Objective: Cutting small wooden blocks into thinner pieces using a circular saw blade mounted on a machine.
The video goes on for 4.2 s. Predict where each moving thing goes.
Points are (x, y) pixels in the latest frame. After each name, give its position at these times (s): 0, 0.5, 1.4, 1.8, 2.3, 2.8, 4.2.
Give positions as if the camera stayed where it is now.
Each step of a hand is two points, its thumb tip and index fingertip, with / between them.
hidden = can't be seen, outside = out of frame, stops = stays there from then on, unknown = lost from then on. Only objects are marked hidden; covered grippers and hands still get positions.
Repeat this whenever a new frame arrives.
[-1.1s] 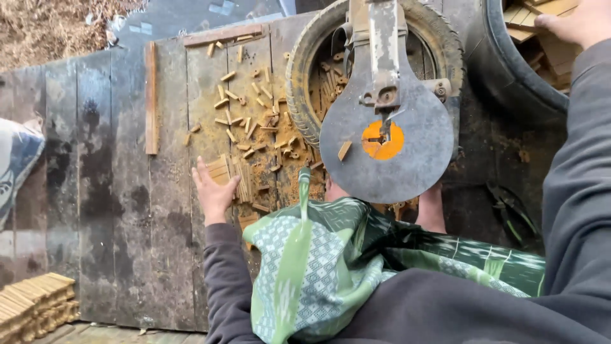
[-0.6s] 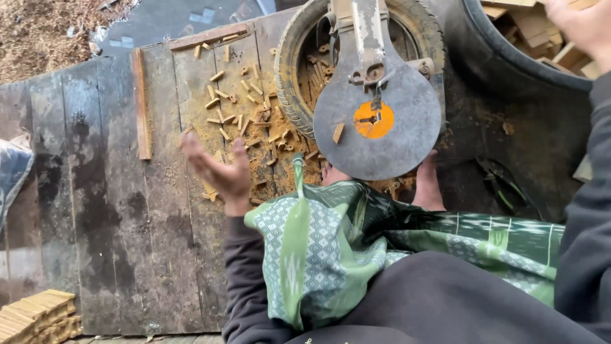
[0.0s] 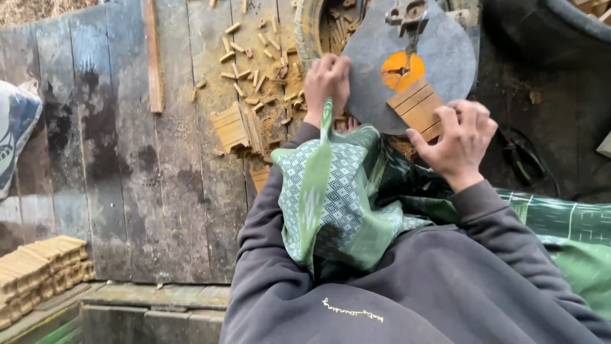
grooved wooden block: (418, 108) (407, 101) (402, 100) (401, 100) (401, 98) stops
left hand: (345, 69)/(347, 68) (392, 106)/(389, 83) (388, 104)/(396, 79) stops
right hand: (410, 133)/(439, 123) (394, 125)/(415, 98) (389, 121)/(408, 97) (388, 119)/(407, 96) (389, 116)/(406, 95) stops

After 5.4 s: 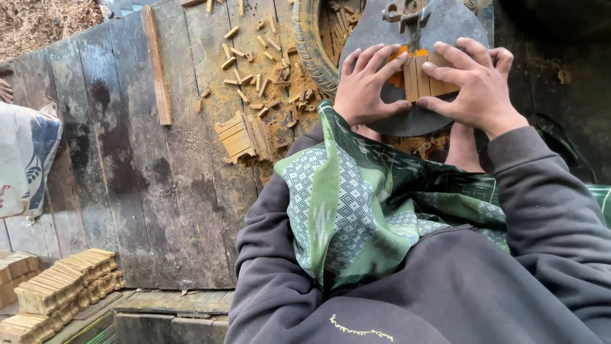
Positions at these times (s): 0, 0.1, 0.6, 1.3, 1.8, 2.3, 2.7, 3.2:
grooved wooden block: (429, 75) (429, 75) (430, 72) (429, 69) (428, 66) (427, 62) (427, 61) (425, 56)
left hand: (411, 104)/(407, 54) (412, 104)/(407, 54) (415, 101)/(405, 53) (415, 97)/(404, 49) (416, 94)/(404, 46) (414, 91)/(402, 43) (415, 88)/(402, 41) (414, 85)/(400, 38)
right hand: (421, 103)/(426, 71) (420, 101)/(426, 70) (422, 99)/(426, 67) (421, 94)/(425, 62) (421, 90)/(423, 56) (421, 87)/(422, 53) (421, 84)/(422, 51) (422, 80)/(423, 47)

